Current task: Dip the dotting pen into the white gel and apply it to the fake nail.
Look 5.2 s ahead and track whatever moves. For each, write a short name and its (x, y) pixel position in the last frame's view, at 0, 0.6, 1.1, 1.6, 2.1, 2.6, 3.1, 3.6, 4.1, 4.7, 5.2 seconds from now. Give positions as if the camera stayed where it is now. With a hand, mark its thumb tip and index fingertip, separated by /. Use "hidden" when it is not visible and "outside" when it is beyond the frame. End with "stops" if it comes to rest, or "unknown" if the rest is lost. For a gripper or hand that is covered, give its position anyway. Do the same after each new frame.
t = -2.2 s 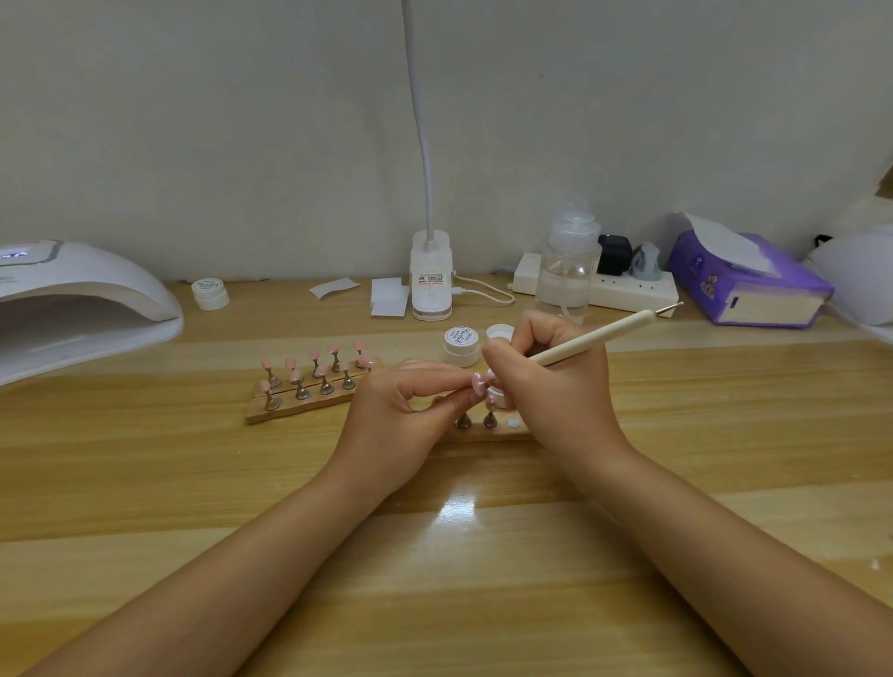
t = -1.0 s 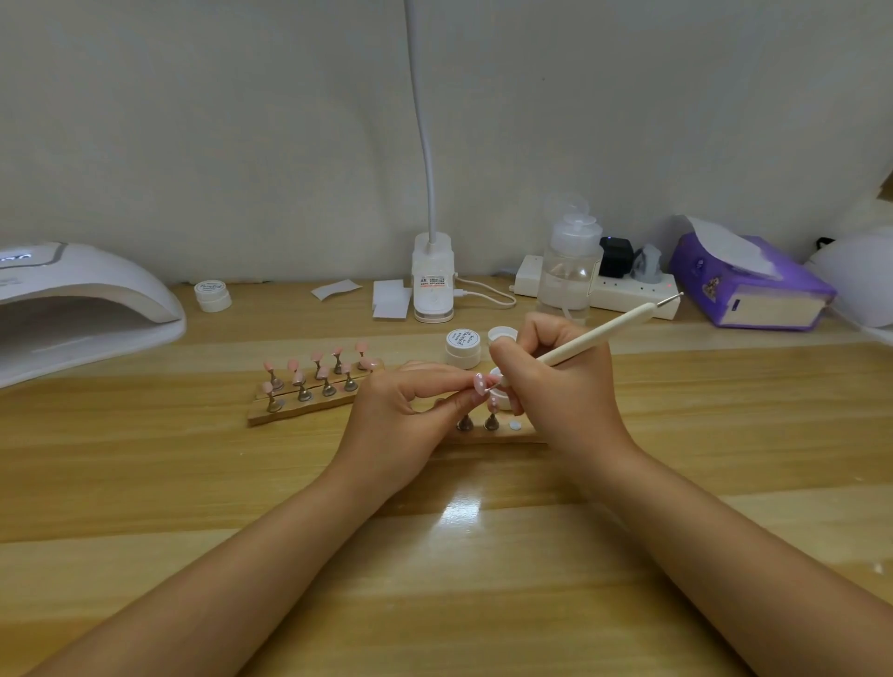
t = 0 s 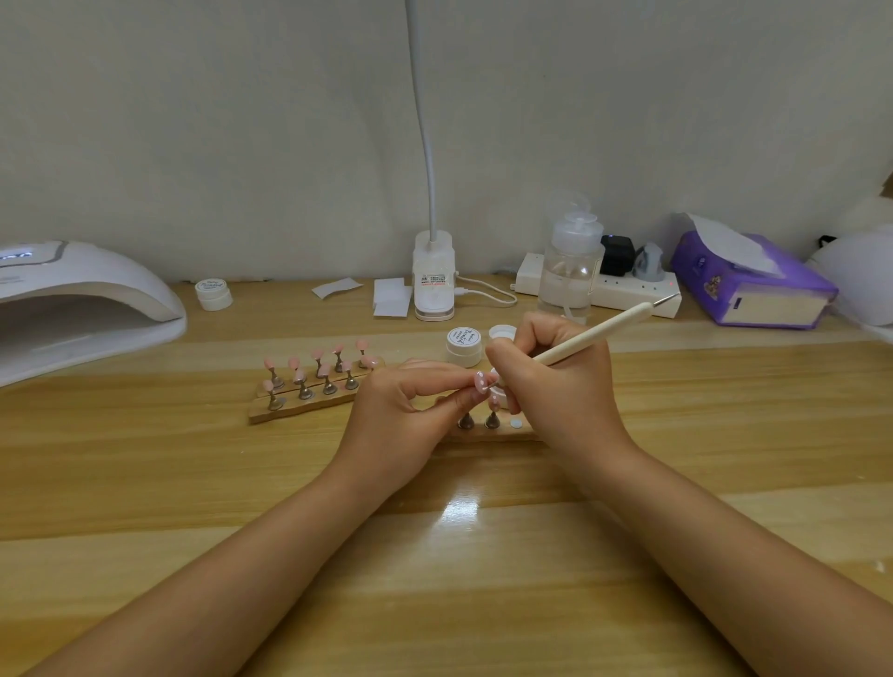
right hand: (484, 342)/(515, 376) (488, 313)/(521, 359) (473, 343)/(509, 358) (478, 339)/(513, 360) (481, 349)/(513, 363) (482, 352)/(514, 364) (480, 351)/(513, 363) (480, 354)/(516, 365) (477, 354)/(516, 366) (480, 352)/(516, 365) (482, 348)/(514, 363)

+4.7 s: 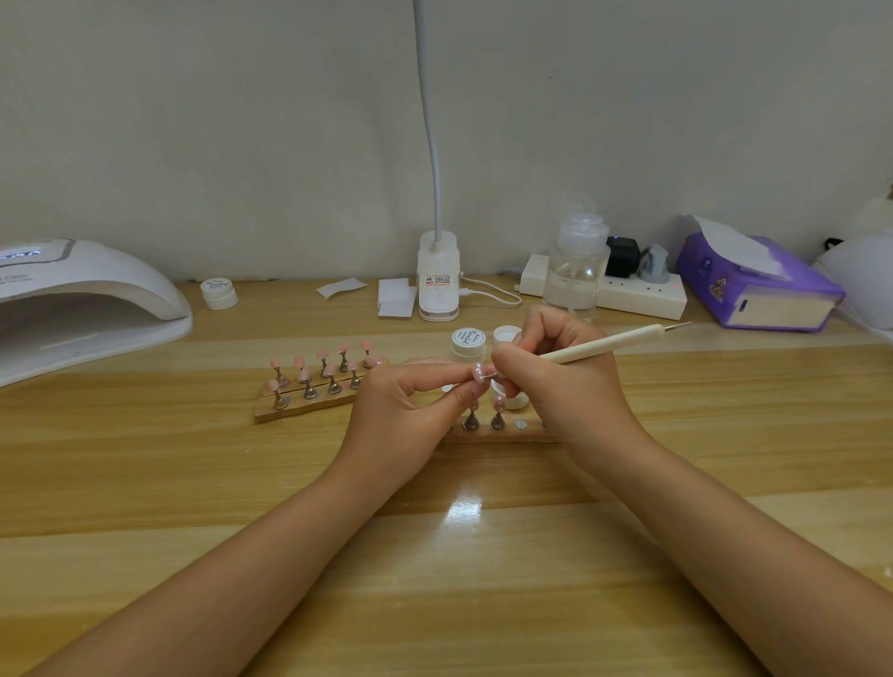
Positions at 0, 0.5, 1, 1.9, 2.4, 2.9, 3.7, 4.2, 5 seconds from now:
cream dotting pen: (587, 349) (588, 350) (635, 335) (588, 377) (610, 411) (605, 428) (619, 421) (621, 417) (584, 423)
pink fake nail on metal stand: (479, 373) (478, 372) (478, 375) (494, 340) (527, 388) (523, 410) stops
pink fake nail on metal stand: (548, 418) (548, 418) (548, 418) (548, 418) (548, 418) (548, 418) (559, 405) (564, 375) (496, 376)
left hand: (486, 381)/(492, 350) (484, 381)/(491, 348) (486, 377)/(492, 354) (494, 386)/(493, 337) (510, 437)/(495, 342) (501, 436)/(496, 353) (500, 433)/(497, 359) (514, 412)/(516, 365) (493, 391)/(508, 376)
right hand: (486, 353)/(522, 366) (488, 349)/(520, 364) (580, 258)/(522, 315) (481, 341)/(514, 315) (514, 397)/(538, 376) (513, 417)/(528, 393) (539, 417)/(558, 396) (533, 387)/(563, 370) (526, 386)/(527, 353)

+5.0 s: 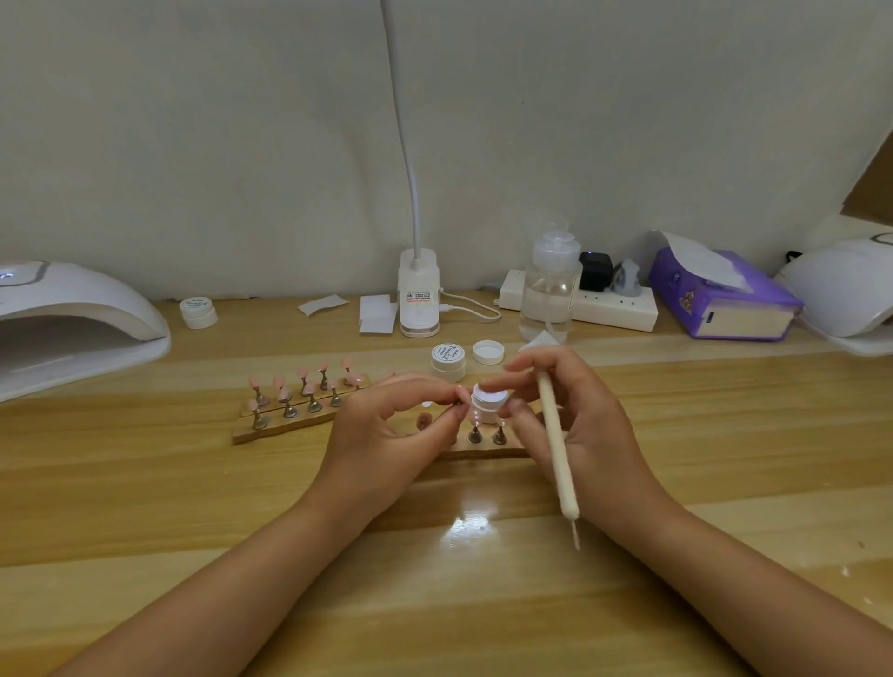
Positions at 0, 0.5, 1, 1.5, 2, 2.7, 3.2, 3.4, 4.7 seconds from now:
cream dotting pen: (555, 436) (605, 379) (637, 379) (590, 350) (543, 339) (535, 339) (551, 336) (555, 336) (568, 342)
left hand: (470, 407)/(482, 392) (460, 402)/(474, 389) (457, 402)/(472, 380) (456, 400)/(471, 382) (461, 399)/(476, 382) (460, 399)/(472, 372) (457, 398)/(472, 378) (456, 399)/(470, 383) (453, 395)/(468, 374)
right hand: (501, 400)/(499, 369) (583, 322)/(582, 267) (606, 314)/(629, 365) (524, 330)/(536, 359) (495, 327)/(519, 365) (492, 328)/(522, 367) (506, 318)/(530, 359) (503, 318)/(523, 358) (517, 312)/(525, 354)

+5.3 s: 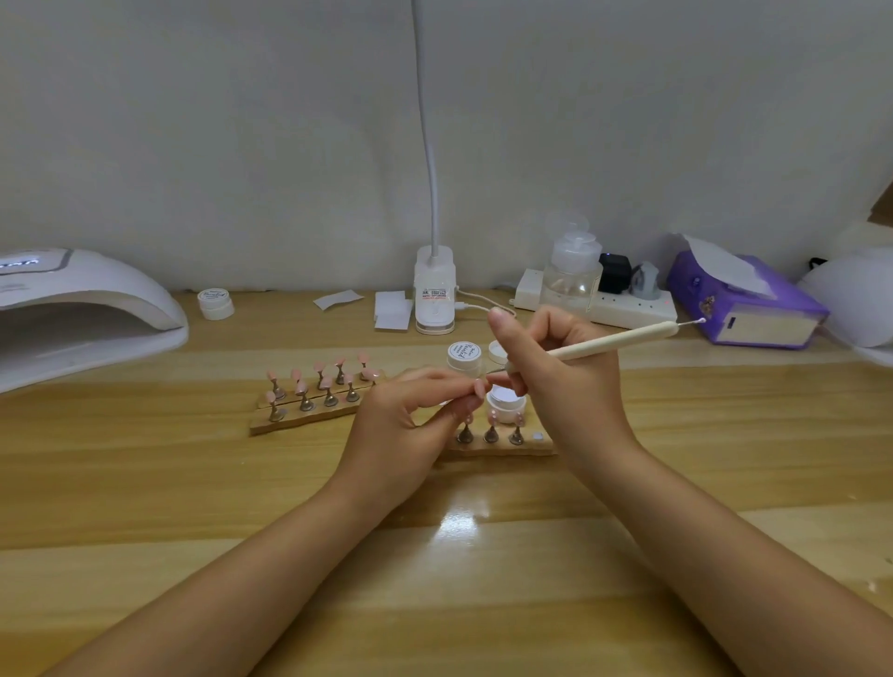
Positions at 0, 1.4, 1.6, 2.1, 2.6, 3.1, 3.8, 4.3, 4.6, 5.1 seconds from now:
right hand: (488, 310)/(524, 359) (488, 342)/(522, 376) (487, 343)/(520, 377) (488, 342)/(522, 374) (488, 343)/(522, 376) (488, 343)/(522, 374) (489, 344)/(523, 374) (497, 338)/(532, 368) (507, 329)/(538, 360) (511, 308)/(540, 352)

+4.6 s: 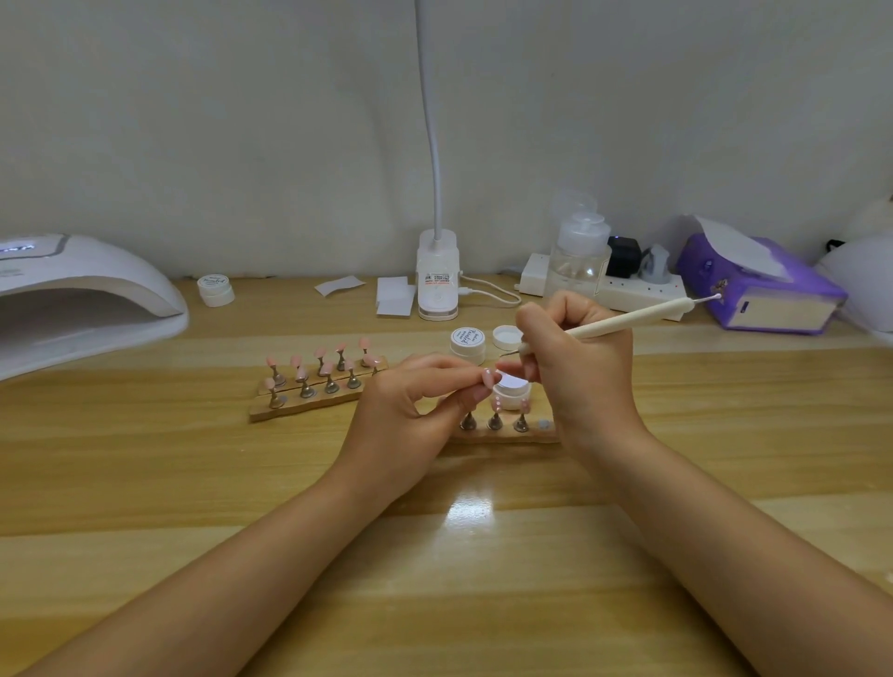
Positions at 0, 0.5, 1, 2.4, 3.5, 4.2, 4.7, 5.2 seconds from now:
cream dotting pen: (611, 324) (621, 328) (587, 332) (595, 333) (599, 331) (592, 332) stops
right hand: (511, 313)/(544, 344) (515, 290)/(546, 336) (499, 319)/(542, 357) (506, 312)/(545, 356) (487, 323)/(522, 360) (486, 333)/(525, 363) stops

